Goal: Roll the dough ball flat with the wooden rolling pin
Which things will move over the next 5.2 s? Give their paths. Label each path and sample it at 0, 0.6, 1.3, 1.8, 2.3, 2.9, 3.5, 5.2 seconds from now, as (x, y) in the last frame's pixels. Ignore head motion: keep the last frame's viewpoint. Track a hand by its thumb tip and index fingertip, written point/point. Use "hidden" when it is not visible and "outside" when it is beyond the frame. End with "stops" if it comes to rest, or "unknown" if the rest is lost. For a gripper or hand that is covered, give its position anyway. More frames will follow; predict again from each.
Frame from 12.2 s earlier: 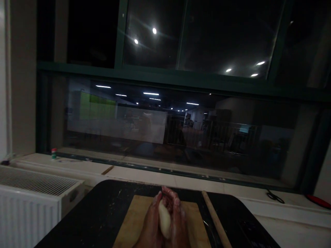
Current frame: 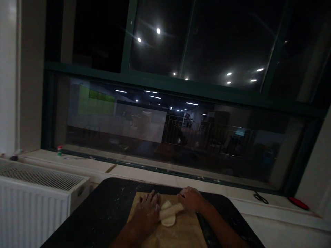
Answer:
wooden rolling pin: (170, 211) (174, 220) (173, 210) (171, 204) (172, 207) (173, 203) (176, 212) (181, 220)
left hand: (156, 211)/(161, 200) (162, 214)/(166, 200) (162, 208)/(164, 197) (156, 208)/(161, 201) (159, 208)/(164, 198) (157, 202)/(161, 194) (162, 205)/(166, 195) (167, 213)/(170, 200)
right hand: (179, 194)/(181, 200) (188, 210)/(184, 207) (183, 198)/(178, 195) (180, 185)/(182, 193) (183, 197)/(179, 193) (183, 186)/(182, 191) (190, 206)/(184, 198) (195, 217)/(189, 206)

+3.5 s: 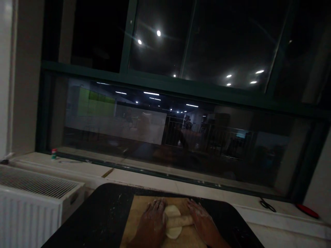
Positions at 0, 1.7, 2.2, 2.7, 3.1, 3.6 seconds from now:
wooden rolling pin: (177, 222) (183, 231) (177, 224) (174, 218) (180, 227) (171, 210)
left hand: (162, 214)/(166, 202) (167, 224)/(171, 209) (161, 230)/(166, 216) (155, 218)/(160, 206) (166, 227)/(169, 211) (156, 213)/(160, 203)
right hand: (192, 215)/(185, 206) (198, 227)/(191, 215) unknown

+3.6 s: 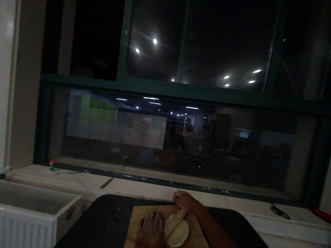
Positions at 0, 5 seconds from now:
right hand: (174, 197)/(174, 202) (185, 225)/(181, 214)

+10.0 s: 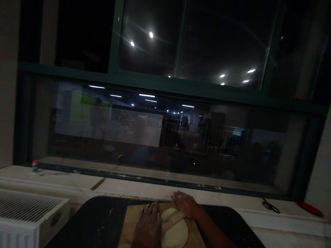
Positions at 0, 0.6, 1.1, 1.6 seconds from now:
wooden rolling pin: (171, 221) (179, 242) (169, 212) (171, 215)
left hand: (154, 223)/(159, 210) (165, 243)/(167, 226) (156, 212)/(160, 203) (156, 206)/(158, 205)
right hand: (177, 204)/(173, 199) (193, 239)/(188, 226) (178, 190)/(176, 186) (181, 198)/(179, 197)

